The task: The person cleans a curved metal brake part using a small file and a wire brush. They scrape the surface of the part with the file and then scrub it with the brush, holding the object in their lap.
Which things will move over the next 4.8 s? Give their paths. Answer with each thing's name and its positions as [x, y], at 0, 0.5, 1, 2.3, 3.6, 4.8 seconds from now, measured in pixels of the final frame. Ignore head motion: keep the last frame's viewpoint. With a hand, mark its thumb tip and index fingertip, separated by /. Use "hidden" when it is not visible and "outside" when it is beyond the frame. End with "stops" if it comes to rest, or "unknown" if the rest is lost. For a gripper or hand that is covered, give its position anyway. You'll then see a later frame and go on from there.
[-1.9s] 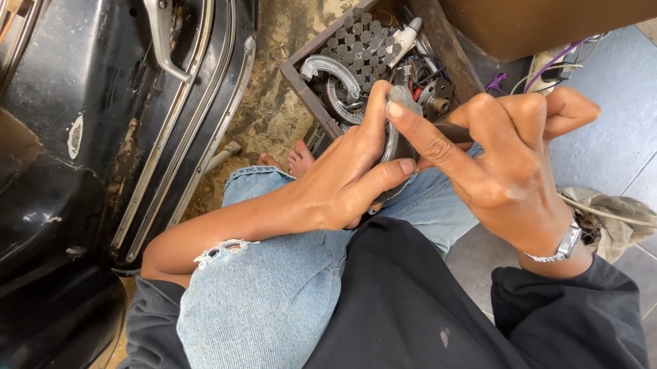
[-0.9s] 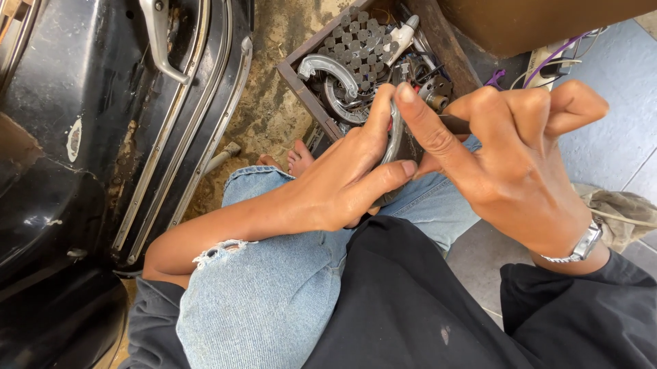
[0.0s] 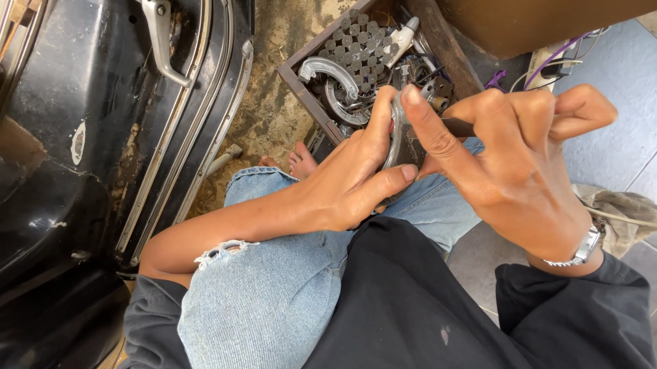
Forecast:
curved grooved metal brake shoe: [403, 147] [396, 144] [396, 145] [425, 159] [415, 141] [405, 130]
flat dark brown abrasive strip (file): [458, 127] [453, 137] [456, 141] [456, 139] hidden hidden
left hand: [403, 170]/[391, 79] [387, 159]/[386, 81] [392, 159]/[386, 77] [414, 192]/[438, 123] [416, 181]/[411, 88] [410, 163]/[399, 82]
right hand: [428, 133]/[404, 93] [429, 129]/[393, 116] [440, 118]/[400, 114] [441, 141]/[442, 112] [477, 132]/[441, 150] [433, 129]/[413, 120]

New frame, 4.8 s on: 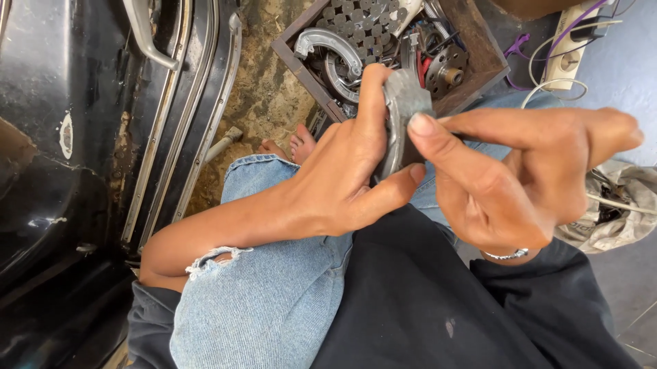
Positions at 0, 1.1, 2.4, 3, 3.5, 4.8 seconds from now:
curved grooved metal brake shoe: [402, 131] [420, 170] [420, 170] [416, 149] [396, 127] [406, 159]
left hand: [408, 172]/[395, 71] [402, 224]/[428, 100] [396, 202]/[423, 99] [413, 196]/[420, 87] [402, 172]/[390, 72] [389, 209]/[430, 90]
right hand: [436, 132]/[410, 125] [455, 165]/[453, 181] [449, 159]/[455, 169] [435, 142]/[442, 148] [439, 147]/[427, 153] [478, 174]/[502, 174]

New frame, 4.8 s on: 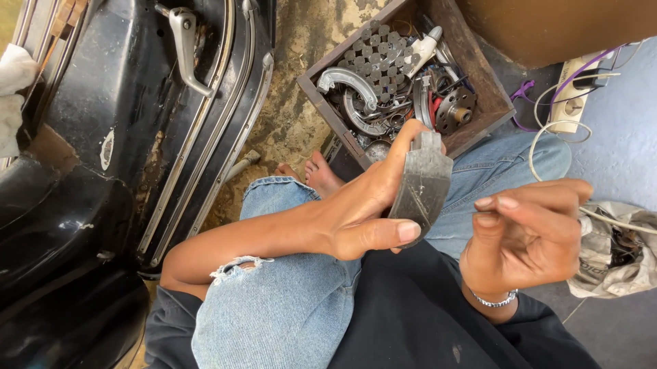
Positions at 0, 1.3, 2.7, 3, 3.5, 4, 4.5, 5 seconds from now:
curved grooved metal brake shoe: [422, 189] [423, 185] [423, 172] [419, 168] [396, 165] [388, 169] [406, 174] [416, 164]
flat dark brown abrasive strip (file): hidden [454, 220] [458, 212] [457, 208] [450, 205] [447, 210] [452, 207] [461, 208]
left hand: [407, 229]/[443, 133] [421, 229]/[424, 133] [424, 214]/[419, 120] [421, 211]/[413, 114] [398, 197]/[393, 113] [397, 203]/[410, 152] [415, 209]/[400, 119] [414, 203]/[406, 104]
right hand: [484, 205]/[505, 207] [446, 214]/[464, 215] [443, 199]/[458, 202] [435, 194]/[453, 190] [427, 196]/[443, 189] [426, 200]/[434, 196] [423, 197]/[443, 187] [432, 192]/[445, 187]

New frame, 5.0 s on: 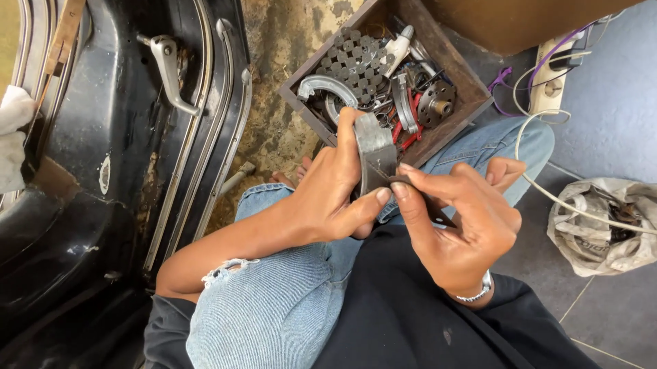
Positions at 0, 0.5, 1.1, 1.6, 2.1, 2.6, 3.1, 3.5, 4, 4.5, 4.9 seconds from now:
curved grooved metal brake shoe: [376, 158] [377, 151] [388, 160] [405, 188] [402, 197] [397, 190] [394, 185] [393, 179] [394, 177] [392, 175] [394, 188]
flat dark brown abrasive strip (file): [421, 195] [419, 179] [424, 179] [434, 203] [439, 216] [431, 212] [432, 220] [427, 207] [425, 199] [422, 187] [423, 196]
left hand: [377, 195]/[360, 101] [384, 186]/[364, 110] [386, 197]/[384, 112] [384, 227]/[406, 133] [383, 234]/[414, 151] [385, 232]/[402, 151] [385, 225]/[400, 140] [392, 214]/[391, 135] [386, 215]/[394, 140] [392, 208]/[390, 136] [380, 227]/[401, 150]
right hand: [394, 182]/[402, 176] [386, 170]/[401, 167] [395, 173]/[408, 163] [418, 208]/[441, 199] [421, 219]/[445, 209] [423, 215]/[435, 200] [413, 204]/[427, 208] [410, 188]/[425, 197] [410, 193]/[420, 196] [405, 176]/[421, 180] [416, 198]/[434, 197]

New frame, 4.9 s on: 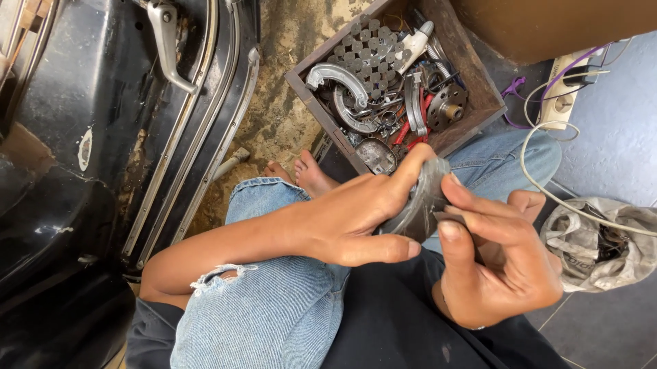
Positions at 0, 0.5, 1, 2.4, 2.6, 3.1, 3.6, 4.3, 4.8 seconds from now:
curved grooved metal brake shoe: [421, 206] [423, 221] [423, 224] [422, 229] [422, 226] [423, 221] [423, 222] [422, 212] [423, 210]
flat dark brown abrasive strip (file): [450, 217] [458, 233] [462, 238] [464, 241] [463, 237] [465, 232] [464, 233] [463, 223] [472, 225]
left hand: [405, 249]/[431, 165] [401, 260]/[435, 180] [396, 263]/[437, 171] [395, 266]/[441, 181] [394, 260]/[435, 172] [397, 254]/[435, 166] [397, 255]/[436, 164] [393, 251]/[438, 154] [396, 252]/[435, 151]
right hand: [441, 218]/[462, 220] [448, 236]/[472, 229] [452, 241]/[475, 233] [458, 246]/[479, 238] [455, 239]/[478, 234] [454, 235]/[479, 230] [454, 235]/[475, 229] [453, 229]/[470, 219] [488, 242]/[476, 207]

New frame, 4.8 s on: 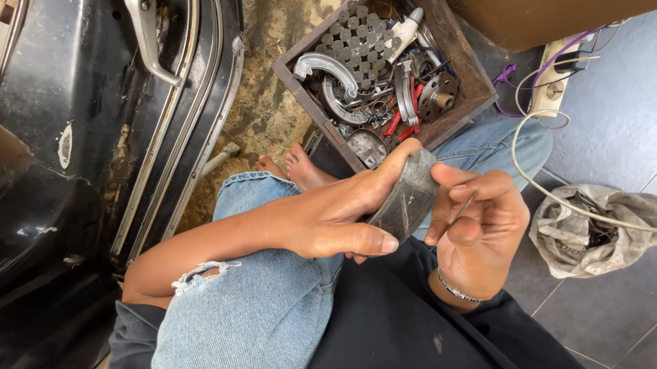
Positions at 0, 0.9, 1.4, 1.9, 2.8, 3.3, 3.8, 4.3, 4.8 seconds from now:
curved grooved metal brake shoe: [407, 201] [408, 184] [366, 156] [382, 131] [429, 176] [442, 188] [440, 189] [444, 209] [434, 202]
flat dark brown abrasive strip (file): [457, 215] [445, 208] [441, 174] [477, 136] [474, 178] [478, 214] [481, 224] [481, 243] [470, 232]
left hand: [379, 243]/[419, 140] [396, 226]/[430, 141] [324, 111]/[399, 142] [383, 68]/[421, 73] [401, 150]/[462, 114] [418, 205]/[464, 145] [411, 222]/[454, 138] [398, 262]/[438, 134] [402, 272]/[414, 154]
right hand: [471, 232]/[461, 197] [461, 204]/[460, 174] [439, 169]/[427, 165] [486, 142]/[469, 128] [465, 195]/[500, 166] [460, 232]/[520, 209] [457, 234]/[552, 223] [458, 246]/[532, 258] [458, 239]/[510, 226]

